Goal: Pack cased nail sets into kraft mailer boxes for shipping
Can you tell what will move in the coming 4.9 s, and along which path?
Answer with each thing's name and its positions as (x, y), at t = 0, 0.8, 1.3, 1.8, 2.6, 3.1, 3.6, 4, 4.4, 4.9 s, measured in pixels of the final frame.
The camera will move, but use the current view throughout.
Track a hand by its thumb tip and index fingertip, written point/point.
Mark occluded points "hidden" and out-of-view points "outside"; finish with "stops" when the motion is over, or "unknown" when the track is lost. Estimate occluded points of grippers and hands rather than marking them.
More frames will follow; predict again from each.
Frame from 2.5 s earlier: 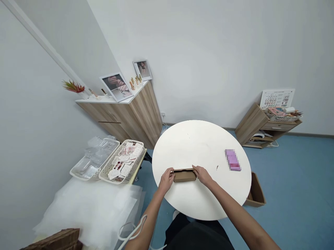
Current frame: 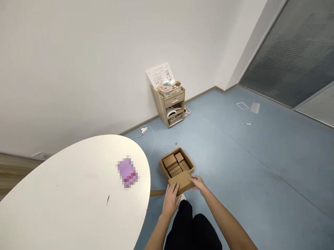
kraft mailer box: (181, 183) (174, 167) (174, 168) (173, 175) hidden hidden hidden hidden hidden hidden
left hand: (177, 195)/(180, 183) (173, 174)/(175, 169) (177, 174)/(177, 168) (184, 189)/(183, 182) outside unknown
right hand: (189, 177)/(190, 177) (179, 167)/(179, 166) (182, 166)/(180, 165) (186, 171)/(185, 172) outside unknown

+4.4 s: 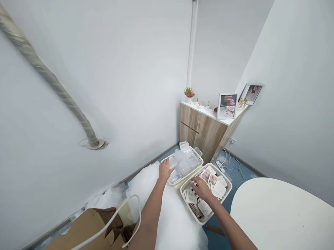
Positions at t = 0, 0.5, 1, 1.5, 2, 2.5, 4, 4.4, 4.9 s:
clear plastic nail case: (173, 163) (199, 181) (273, 246) outside (255, 242) outside (239, 218) (284, 245) outside
card of press-on nails: hidden hidden hidden hidden hidden hidden (240, 229) outside outside
left hand: (173, 167)/(170, 159) (200, 180)/(199, 172) (285, 248)/(281, 240) outside (253, 247)/(254, 232) (232, 245)/(229, 234) (241, 215)/(236, 207) (297, 249)/(287, 235) outside
right hand: (194, 185)/(190, 181) (202, 192)/(207, 171) outside/(278, 237) outside outside/(275, 236) (238, 230)/(234, 234) (251, 225)/(244, 222) outside/(308, 246) outside

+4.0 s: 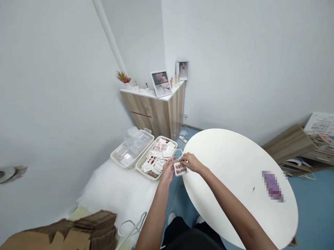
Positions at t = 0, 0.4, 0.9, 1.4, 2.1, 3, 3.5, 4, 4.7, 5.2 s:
clear plastic nail case: (179, 163) (203, 163) (215, 169) (214, 172) (216, 181) (221, 161) stops
card of press-on nails: (180, 169) (204, 169) (215, 170) (214, 173) (216, 182) (221, 161) stops
white foam wrapping sheet: hidden hidden hidden hidden hidden (129, 196) (129, 196) (128, 200) (142, 182) (213, 172)
left hand: (176, 159)/(175, 157) (203, 160)/(201, 156) (213, 165)/(214, 166) (216, 175)/(217, 171) (214, 188)/(220, 185) (168, 205)/(168, 196) (141, 216)/(138, 205) (140, 216)/(137, 207) (160, 203)/(161, 185) (222, 197)/(227, 190)
right hand: (182, 162)/(178, 163) (213, 157)/(210, 155) (226, 174)/(222, 165) (223, 175)/(219, 172) (222, 191)/(215, 184) (210, 170)/(207, 162) (162, 202)/(155, 196) (148, 199)/(138, 197) (171, 185)/(166, 185) (247, 198)/(241, 196)

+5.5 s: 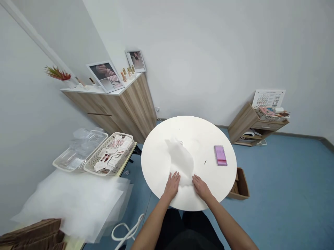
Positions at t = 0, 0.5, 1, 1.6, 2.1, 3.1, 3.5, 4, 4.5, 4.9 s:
clear plastic nail case: (179, 147) (179, 147) (179, 147) (178, 145) (181, 146) (175, 166) (177, 169) stops
white foam wrapping sheet: (180, 161) (170, 159) (165, 154) (165, 151) (167, 151) (172, 160) (174, 162) (174, 162) (174, 158) (174, 159)
left hand: (177, 181)/(181, 176) (163, 182)/(168, 173) (171, 174)/(169, 165) (175, 167)/(172, 156) (177, 166)/(173, 156) (168, 185)/(168, 176) (166, 184)/(171, 182) (168, 181)/(170, 183) (167, 169)/(167, 170) (171, 176)/(178, 170)
right hand: (196, 183)/(191, 181) (182, 183)/(179, 175) (176, 165)/(175, 161) (179, 149)/(178, 141) (181, 149)/(183, 141) (180, 177)/(178, 172) (184, 185)/(181, 185) (184, 185)/(182, 183) (184, 169)/(183, 170) (184, 168)/(184, 169)

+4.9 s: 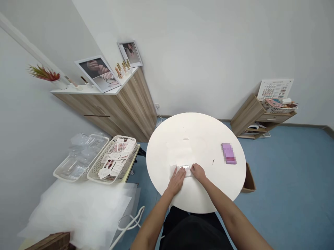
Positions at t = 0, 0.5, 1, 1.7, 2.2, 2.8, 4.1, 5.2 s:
white foam wrapping sheet: (182, 160) (180, 159) (183, 162) (184, 162) (183, 164) (185, 167) (181, 160) (189, 158)
left hand: (180, 179)/(187, 172) (179, 177)/(185, 168) (180, 179)/(186, 174) (180, 170)/(182, 166) (182, 176)/(186, 166) (184, 181)/(186, 170) (174, 164)/(171, 163) (188, 170)/(191, 160)
right hand: (192, 169)/(192, 170) (190, 176)/(185, 169) (191, 177)/(189, 174) (190, 168)/(188, 165) (190, 167)/(187, 165) (190, 179)/(186, 170) (189, 160)/(190, 154) (193, 167)/(190, 161)

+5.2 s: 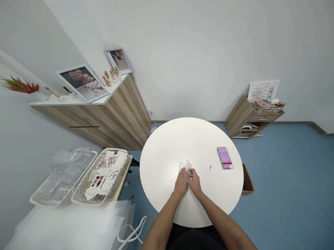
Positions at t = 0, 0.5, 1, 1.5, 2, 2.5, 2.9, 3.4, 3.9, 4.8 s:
white foam wrapping sheet: (186, 168) (183, 166) (183, 164) (182, 165) (179, 157) (180, 159) (180, 166) (182, 184) hidden hidden
left hand: (186, 180)/(187, 169) (182, 178)/(186, 168) (182, 176)/(187, 169) (181, 169)/(182, 163) (180, 173)/(183, 162) (181, 174)/(183, 162) (168, 184)/(170, 175) outside outside outside
right hand: (190, 176)/(187, 170) (188, 182)/(182, 173) (188, 176)/(182, 171) (187, 169)/(182, 165) (184, 157)/(181, 156) (189, 171)/(183, 162) (182, 171)/(177, 166) outside outside outside

